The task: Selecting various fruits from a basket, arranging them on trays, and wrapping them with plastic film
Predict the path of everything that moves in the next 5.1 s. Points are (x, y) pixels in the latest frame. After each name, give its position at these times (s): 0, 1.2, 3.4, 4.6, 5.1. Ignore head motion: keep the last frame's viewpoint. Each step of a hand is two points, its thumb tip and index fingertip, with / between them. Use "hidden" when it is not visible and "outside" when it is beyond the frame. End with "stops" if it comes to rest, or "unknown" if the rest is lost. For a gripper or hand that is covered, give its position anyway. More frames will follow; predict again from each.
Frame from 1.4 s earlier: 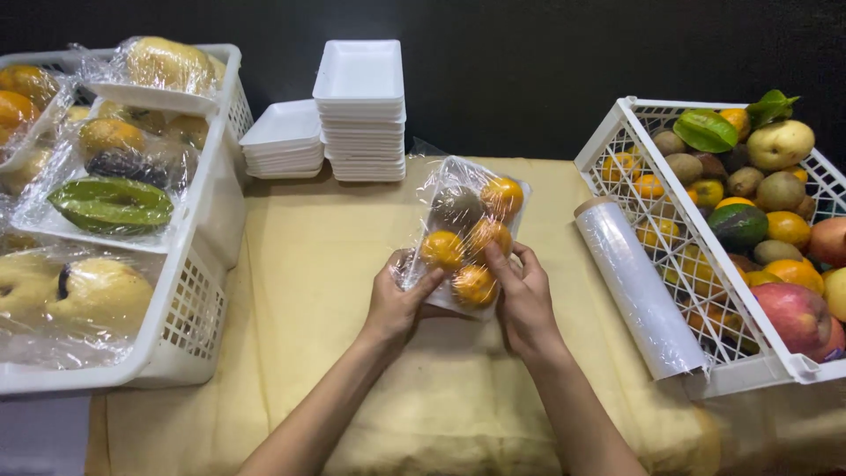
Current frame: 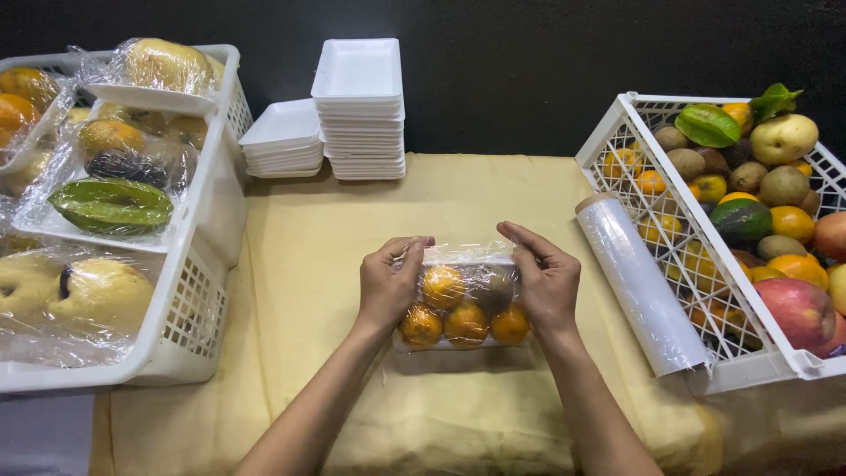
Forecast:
plastic-wrapped tray of oranges and kiwi: (463, 301) (465, 316) (23, 300) stops
left hand: (420, 244)/(437, 248) (425, 264)/(442, 268) outside unknown
right hand: (513, 250)/(504, 222) (482, 273)/(465, 268) (408, 284)/(400, 251) (463, 245)/(455, 228) (471, 242)/(468, 226)

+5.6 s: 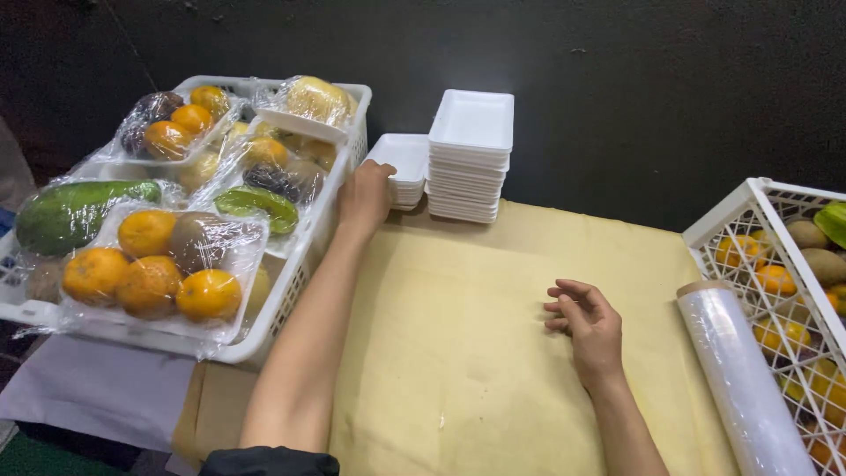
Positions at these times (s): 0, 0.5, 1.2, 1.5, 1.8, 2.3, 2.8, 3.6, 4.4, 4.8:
white foam tray: (399, 156) (407, 128) (515, 259) (514, 298) (515, 312) (512, 331) stops
red apple with blue sticker: outside outside outside outside outside outside outside outside (537, 303) (485, 289)
left hand: (381, 186)/(394, 178) (381, 156)/(390, 143) (453, 261)/(465, 255) (452, 294)/(474, 281) (456, 297)/(464, 254) (458, 295)/(473, 273) (462, 298)/(471, 269) (685, 389)/(686, 324) (529, 338)/(513, 242) (478, 323)/(478, 266)
right hand: (562, 298)/(560, 284) (562, 299)/(560, 284) (630, 289)/(599, 276) (584, 298)/(585, 279) (578, 307)/(582, 287) (619, 335)/(627, 301) outside outside (534, 330)/(559, 270) (479, 313)/(503, 265)

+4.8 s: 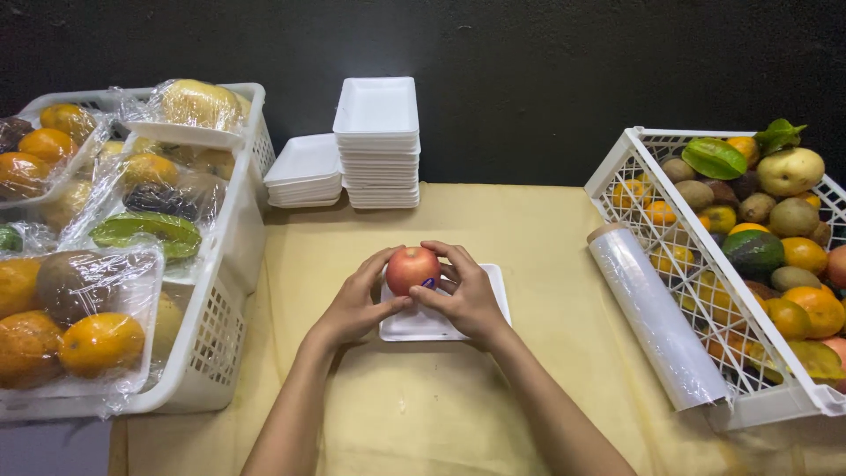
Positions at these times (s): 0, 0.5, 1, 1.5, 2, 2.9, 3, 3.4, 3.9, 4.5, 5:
pale yellow pear: outside outside outside outside outside outside (813, 270) (574, 264) (474, 286) (468, 288) (469, 291)
left hand: (412, 304)/(402, 249) (411, 316)/(404, 255) (414, 314)/(403, 256) (419, 315)/(405, 257) (422, 317)/(406, 256) (633, 331)/(636, 245) (668, 332)/(666, 240) (569, 300)/(560, 217) (431, 309)/(428, 243) (430, 307)/(423, 252) (429, 318)/(426, 254)
right hand: (410, 295)/(425, 244) (409, 305)/(423, 254) (446, 298)/(450, 252) (794, 299)/(800, 268) outside (818, 304)/outside (753, 306)/outside (541, 299)/(590, 227) (464, 314)/(477, 250) (457, 318)/(466, 256) (460, 321)/(466, 256)

